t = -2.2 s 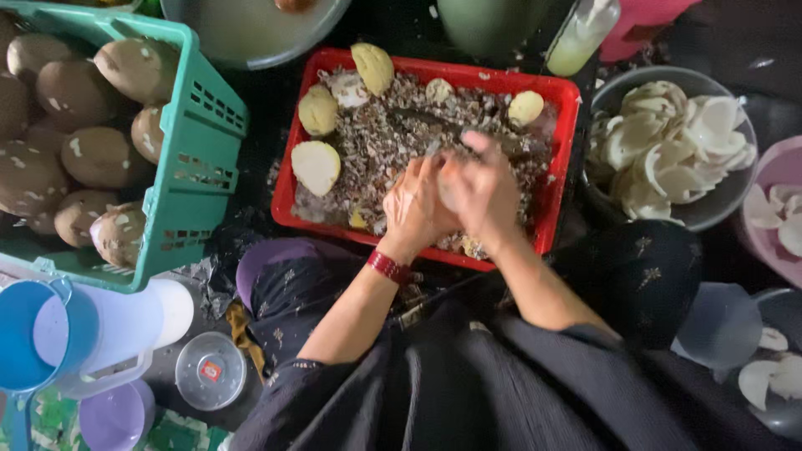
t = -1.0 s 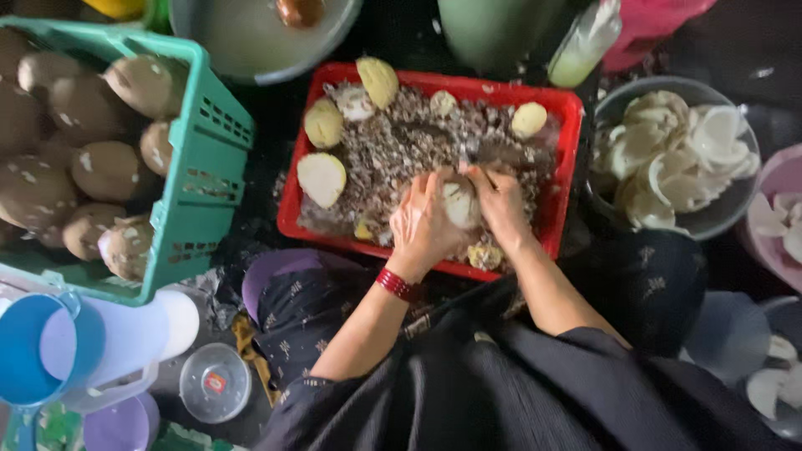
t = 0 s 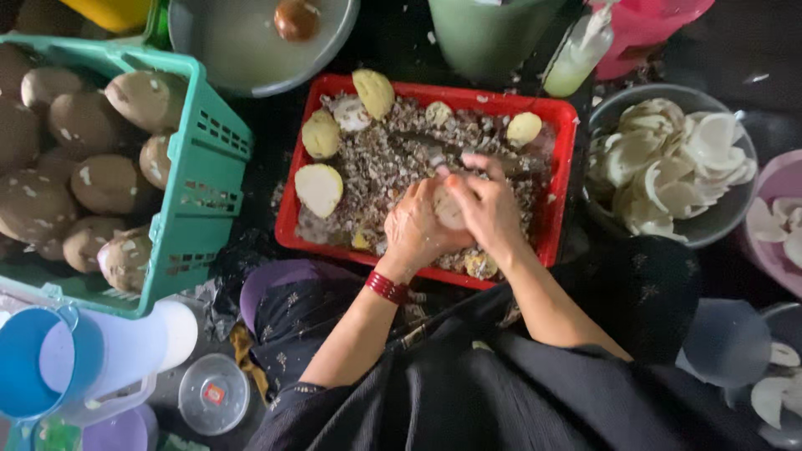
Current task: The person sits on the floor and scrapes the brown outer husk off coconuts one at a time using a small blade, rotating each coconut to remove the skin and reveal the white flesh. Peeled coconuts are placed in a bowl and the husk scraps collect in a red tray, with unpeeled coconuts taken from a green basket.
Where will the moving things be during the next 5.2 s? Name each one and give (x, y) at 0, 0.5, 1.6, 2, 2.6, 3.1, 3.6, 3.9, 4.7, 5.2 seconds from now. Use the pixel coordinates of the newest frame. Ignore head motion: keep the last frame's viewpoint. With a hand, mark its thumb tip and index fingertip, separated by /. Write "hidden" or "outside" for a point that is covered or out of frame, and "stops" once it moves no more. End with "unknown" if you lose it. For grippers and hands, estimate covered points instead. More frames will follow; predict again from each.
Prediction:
peeled white coconut: (450, 207) (449, 205) (449, 200) (441, 209) (446, 209) (449, 207) (441, 217) (445, 213) (362, 153) (378, 153)
small metal peeler: (454, 167) (482, 154) (421, 204) (419, 191) (472, 156) (464, 164) (459, 175) (455, 173) (474, 193) (490, 210)
large knife: (445, 145) (445, 145) (445, 145) (445, 145) (445, 145) (445, 145) (445, 145) (445, 145) (443, 136) (439, 173)
left hand: (466, 234)/(441, 179) (467, 239)/(434, 179) (462, 213)/(444, 169) (466, 219)/(442, 175) (469, 247)/(428, 183) (462, 239)/(437, 183) (447, 255)/(434, 166) (469, 244)/(436, 180) (313, 164)/(360, 139) (330, 162)/(364, 140)
right hand: (456, 177)/(455, 178) (478, 181)/(469, 178) (454, 199)/(458, 187) (453, 204)/(453, 191) (483, 176)/(468, 176) (452, 181)/(449, 178) (470, 186)/(461, 185) (451, 190)/(451, 189) (469, 180)/(481, 149) (433, 208)/(443, 190)

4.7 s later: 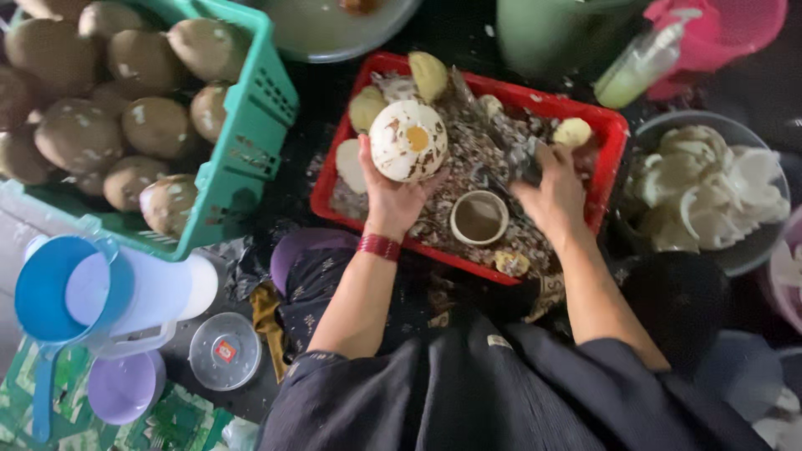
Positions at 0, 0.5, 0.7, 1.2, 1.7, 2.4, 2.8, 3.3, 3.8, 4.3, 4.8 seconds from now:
peeled white coconut: (409, 142) (420, 144) (430, 152) (406, 142) (420, 158) (435, 150) (451, 165) (456, 184) (461, 120) (414, 109) (369, 27)
small metal peeler: (524, 196) (539, 215) (546, 224) stops
large knife: (501, 135) (512, 168) (461, 198) (454, 200) (448, 186) (477, 195) (490, 167) (508, 127) stops
left hand: (360, 145)/(408, 128) (373, 146)/(408, 129) (384, 143)/(422, 129) (389, 137)/(392, 123) (379, 127)/(417, 123) (404, 148)/(422, 137) (419, 153)/(439, 145) (443, 198)/(437, 151) (432, 168)/(393, 101) (419, 141)/(381, 74) (359, 26)/(349, 5)
right hand: (511, 183)/(528, 154) (482, 204)/(493, 188) (449, 213)/(466, 198) (464, 230)/(455, 231) (474, 240)/(478, 209) (472, 215)/(486, 187) (493, 203)/(495, 121) (501, 195)/(468, 154) (483, 135)/(509, 101) (436, 109)/(433, 70) (374, 32)/outside

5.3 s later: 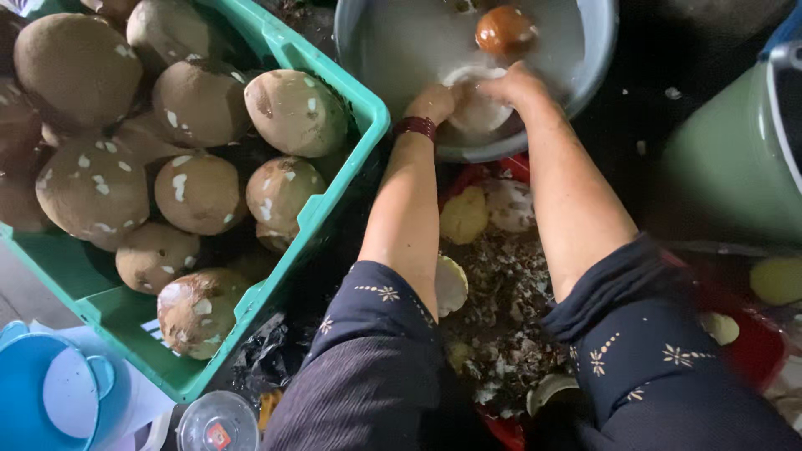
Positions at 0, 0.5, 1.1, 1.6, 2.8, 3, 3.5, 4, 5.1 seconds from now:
peeled white coconut: (476, 100) (487, 62) (572, 171) (565, 283) (597, 297) (577, 310) (554, 291) (567, 300) hidden
large knife: (632, 297) (632, 297) (632, 297) (632, 297) (647, 341) (608, 335) (599, 343) (588, 345) (673, 311)
left hand: (468, 78)/(454, 89) (463, 57)/(471, 7) (505, 177)/(551, 138) (543, 257)/(518, 223) (582, 289)/(591, 260) (573, 298)/(589, 267) (548, 258)/(589, 264) (558, 257)/(608, 271) (550, 151)/(535, 112)
right hand: (470, 85)/(501, 77) (497, 81)/(492, 22) (571, 188)/(603, 140) (619, 289)/(626, 274) (654, 366)/(663, 360) (616, 365)/(628, 357) (628, 363)/(628, 360) (630, 363)/(631, 363) (662, 337)/(674, 322)

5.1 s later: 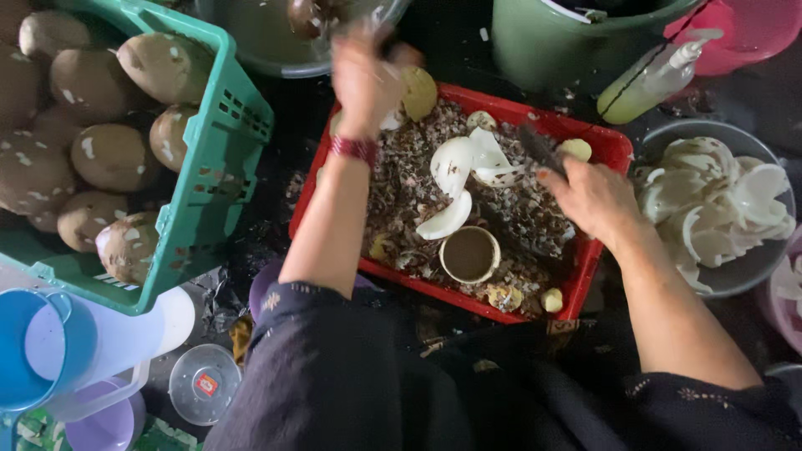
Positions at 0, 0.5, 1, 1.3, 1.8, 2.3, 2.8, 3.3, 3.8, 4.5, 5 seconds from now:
curved white coconut piece: (451, 163) (450, 133) (491, 166) (492, 168) (465, 178) (382, 24) (382, 24) (382, 24) (382, 24) hidden hidden
speckled white coconut piece: (494, 157) (494, 157) (494, 157) (494, 157) (494, 157) (494, 157) (523, 168) (484, 165) (482, 160) (492, 154) (327, 13)
large knife: (544, 153) (501, 170) (499, 164) (511, 174) (478, 183) (540, 140) (545, 131) (535, 153) (494, 201) (482, 188) (515, 151)
left hand: (404, 51)/(379, 21) (433, 138)/(434, 108) (456, 144)/(470, 118) (443, 140)/(471, 119) (441, 131)/(457, 110) (471, 85)/(438, 57) (505, 205)/(506, 149) (473, 155)/(458, 128) (463, 157)/(456, 127) (466, 147)/(471, 120) outside
right hand: (544, 178)/(556, 167) (517, 190)/(519, 173) (530, 189)/(532, 185) (522, 176)/(524, 176) (489, 202)/(505, 205) (537, 162)/(554, 161) (524, 166)/(517, 153) (551, 181)/(549, 169) (511, 192)/(514, 182) (496, 192)/(504, 194) (523, 173)/(535, 172)

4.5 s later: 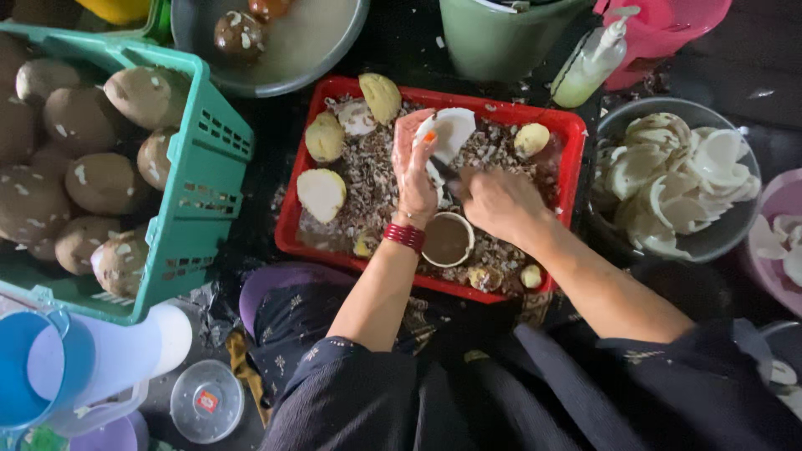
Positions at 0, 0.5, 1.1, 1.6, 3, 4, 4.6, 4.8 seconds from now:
speckled white coconut piece: (447, 138) (290, 34) hidden hidden hidden hidden hidden hidden
narrow white coconut sliver: (411, 209) (411, 209) (420, 203) (426, 182) (385, 135) hidden hidden hidden
large knife: (451, 178) (480, 142) (439, 170) (460, 145) (449, 189) hidden hidden hidden
left hand: (429, 139)/(431, 115) (317, 20)/(255, 17) (415, 233)/(419, 211) (408, 156)/(436, 146) (372, 127)/(382, 109) (309, 75)/(308, 63) (296, 65)/(298, 58) (309, 72)/(303, 78)
right hand: (464, 180)/(473, 182) (490, 162)/(502, 160) (439, 200)/(449, 205) (438, 179)/(437, 177) (457, 192)/(468, 193) (329, 55)/(327, 37) (324, 19)/outside (321, 24)/(319, 11)

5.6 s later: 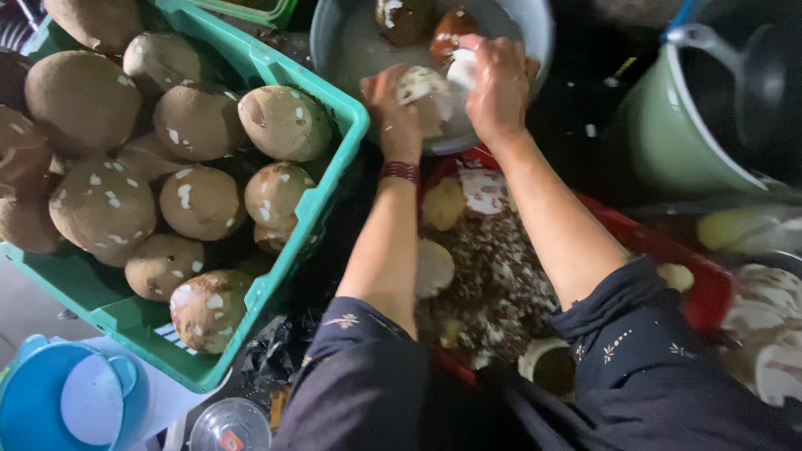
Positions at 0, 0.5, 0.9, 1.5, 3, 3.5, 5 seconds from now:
peeled white coconut: (424, 95) (534, 179) (740, 354) outside hidden hidden hidden
small metal peeler: hidden hidden hidden hidden (559, 290) (559, 290) (622, 274)
glossy reddish-brown coconut: (454, 35) (454, 35) (454, 35) hidden hidden hidden (507, 154)
pale halved coconut sprout: (432, 268) (432, 268) (432, 268) (432, 268) (418, 249) (429, 255) hidden
left hand: (403, 93)/(393, 63) (528, 166)/(498, 153) (738, 315)/(706, 296) (664, 301)/(661, 269) (390, 219)/(376, 207) (434, 228)/(432, 217) (480, 177)/(488, 136)
right hand: (471, 74)/(457, 47) (583, 173)/(611, 134) (768, 372)/(791, 323) outside (609, 355)/(596, 307) (589, 327)/(580, 290) (627, 288)/(601, 274)

